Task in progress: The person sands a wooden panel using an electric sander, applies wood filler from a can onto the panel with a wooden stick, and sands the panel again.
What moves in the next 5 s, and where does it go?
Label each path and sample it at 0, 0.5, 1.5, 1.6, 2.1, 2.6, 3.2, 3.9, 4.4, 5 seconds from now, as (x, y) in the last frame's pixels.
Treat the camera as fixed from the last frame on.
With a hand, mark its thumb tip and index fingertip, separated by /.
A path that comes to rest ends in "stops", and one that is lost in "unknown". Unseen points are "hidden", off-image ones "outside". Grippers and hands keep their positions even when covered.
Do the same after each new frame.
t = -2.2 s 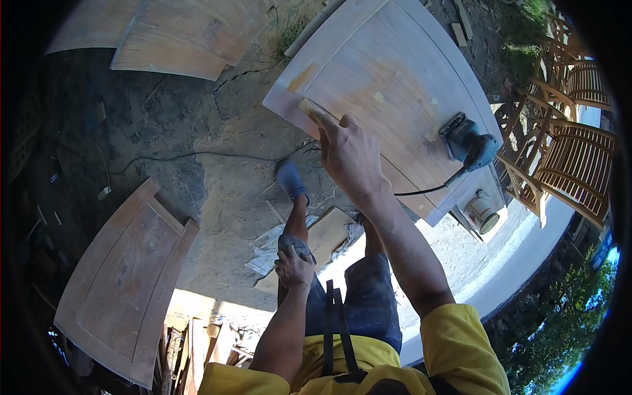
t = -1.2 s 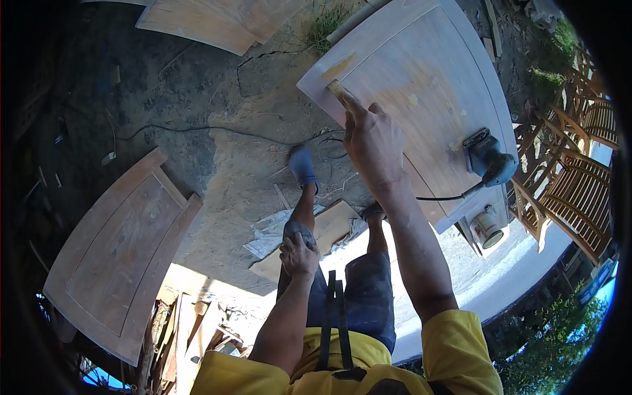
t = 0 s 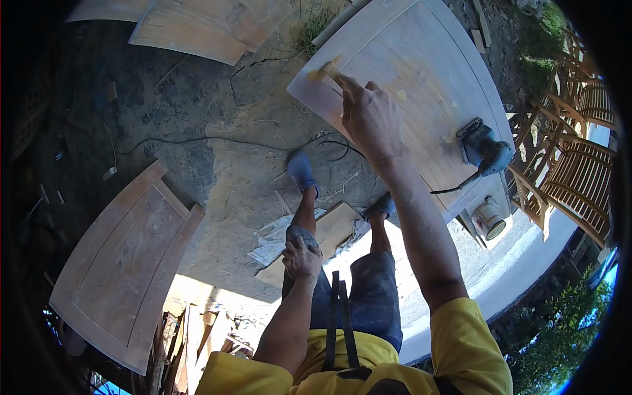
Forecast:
flat wooden stick: (339, 77) (348, 66) (495, 258) (493, 263) (490, 262) (493, 248) (487, 252) (477, 266) (484, 261) (495, 257)
round metal can lid: (495, 230) (495, 230) (495, 230) (495, 230) (496, 234) (516, 231) (509, 223) (498, 235) (495, 231) (506, 234)
left hand: (315, 250)/(298, 238) (315, 248)/(298, 238) (391, 257)/(394, 244) (448, 266)/(461, 254) (487, 242)/(504, 229) (507, 238)/(528, 225) (501, 228)/(520, 218) (488, 241)/(506, 231) (486, 238)/(502, 225) (411, 260)/(429, 241)
right hand: (349, 96)/(344, 80) (357, 84)/(350, 68) (491, 267)/(490, 258) (489, 270)/(489, 263) (487, 269)/(486, 260) (486, 257)/(491, 250) (485, 258)/(486, 252) (475, 272)/(471, 266) (482, 265)/(482, 261) (498, 222)/(513, 223)

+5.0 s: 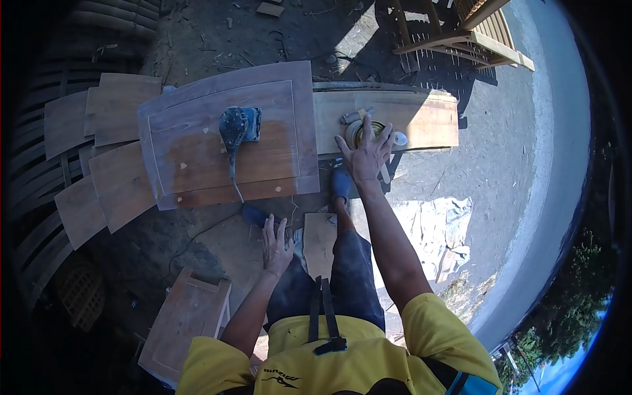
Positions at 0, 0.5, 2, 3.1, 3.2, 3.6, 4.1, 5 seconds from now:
flat wooden stick: (383, 170) (411, 105) (342, 135) stops
blue electric palm sander: (239, 125) (239, 125) (234, 122) (304, 103) (302, 115) (292, 179) (317, 189) (251, 192)
wood filler can: (362, 136) (394, 104) (406, 104) stops
round metal can lid: (370, 135) (408, 102) (415, 105) stops
left hand: (291, 241)/(284, 218) (278, 266)/(269, 248) (134, 371)/(138, 372) (209, 131)/(196, 114) (209, 131)/(197, 114) (210, 131)/(197, 114) (202, 128)/(195, 108) (203, 127)/(196, 108)
right hand: (352, 134)/(370, 115) (382, 109)/(401, 76) (217, 138)/(231, 105) (293, 112)/(307, 88) (293, 121)/(305, 96) (281, 188)/(296, 170) (303, 192)/(321, 180) (237, 205)/(248, 186)

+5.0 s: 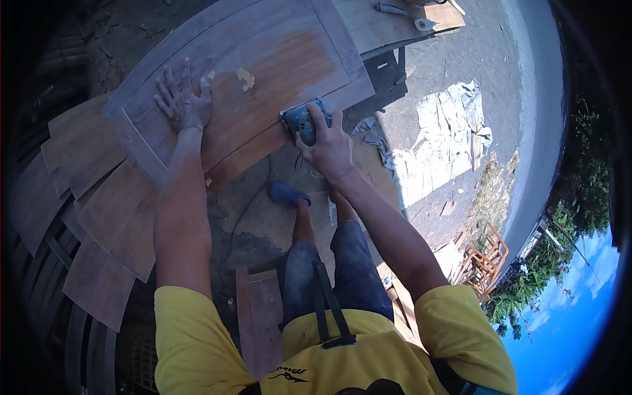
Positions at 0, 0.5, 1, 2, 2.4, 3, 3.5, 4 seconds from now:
blue electric palm sander: (305, 120) (363, 63) (275, 85) (328, 52) (286, 94) (302, 76) (321, 28) (239, 50)
right hand: (300, 140)/(310, 104) (360, 65)/(383, 42) (274, 103)/(285, 58) (325, 60)/(344, 26) (289, 111)/(300, 68) (300, 87)/(320, 49) (312, 33)/(338, 2) (239, 66)/(244, 22)

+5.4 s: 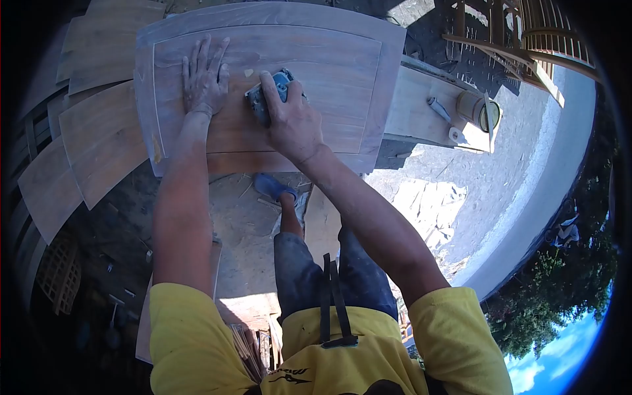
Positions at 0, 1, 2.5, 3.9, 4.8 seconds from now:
blue electric palm sander: (272, 96) (375, 126) (329, 88) (386, 45) (248, 90)
left hand: (224, 65)/(228, 37) (224, 64)/(227, 36) (201, 126)/(176, 112) (188, 110)/(160, 103) (273, 243)/(246, 232)
right hand: (270, 118)/(271, 73) (368, 134)/(403, 114) (331, 90)/(361, 55) (386, 46)/(426, 31) (251, 95)/(258, 48)

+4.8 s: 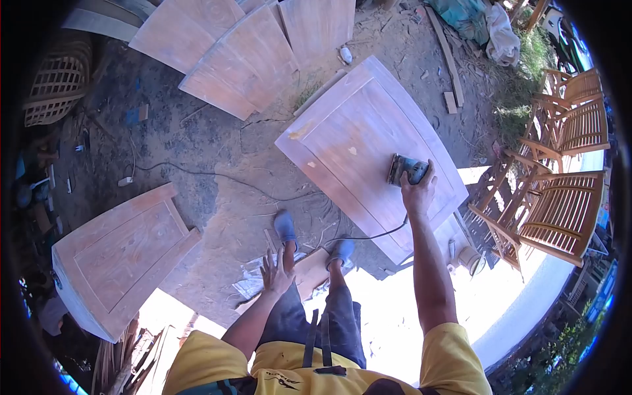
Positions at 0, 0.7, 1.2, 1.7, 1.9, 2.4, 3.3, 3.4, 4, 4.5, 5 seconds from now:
blue electric palm sander: (408, 171) (354, 110) (400, 150) (399, 161) (364, 127) (395, 148) (344, 130) (335, 117) (406, 197) (416, 197) (380, 130)
left hand: (295, 270)/(279, 247) (291, 291)/(271, 269) (302, 290)/(280, 275) (302, 291)/(279, 276) (303, 291)/(280, 277) (303, 291)/(281, 278) (301, 291)/(279, 278) stops
right hand: (407, 174)/(433, 160) (350, 112)/(375, 91) (396, 154)/(420, 134) (402, 173)/(406, 145) (367, 136)/(365, 105) (397, 157)/(401, 129) (349, 140)/(346, 108) (337, 124)/(336, 93) (407, 207)/(417, 183) (415, 207)/(428, 184) (380, 136)/(390, 107)

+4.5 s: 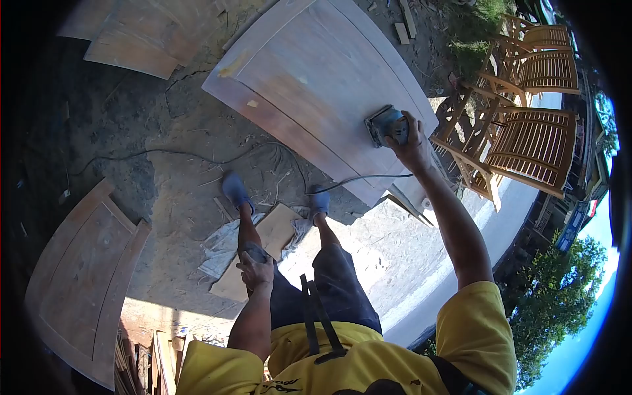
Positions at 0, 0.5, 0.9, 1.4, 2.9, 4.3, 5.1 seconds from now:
blue electric palm sander: (388, 126) (337, 48) (386, 134) (266, 46) (278, 54) outside (421, 140)
left hand: (268, 258)/(241, 251) (267, 256)/(241, 250) (265, 258)/(238, 252) (264, 258)/(236, 252) (261, 256)/(236, 248) (254, 200)/(248, 188) (332, 59)/(332, 30)
right hand: (388, 138)/(402, 109) (338, 56)/(349, 21) (386, 145)/(402, 116) (271, 53)/(271, 10) (271, 58)/(308, 25) (293, 8)/outside (419, 141)/(444, 144)

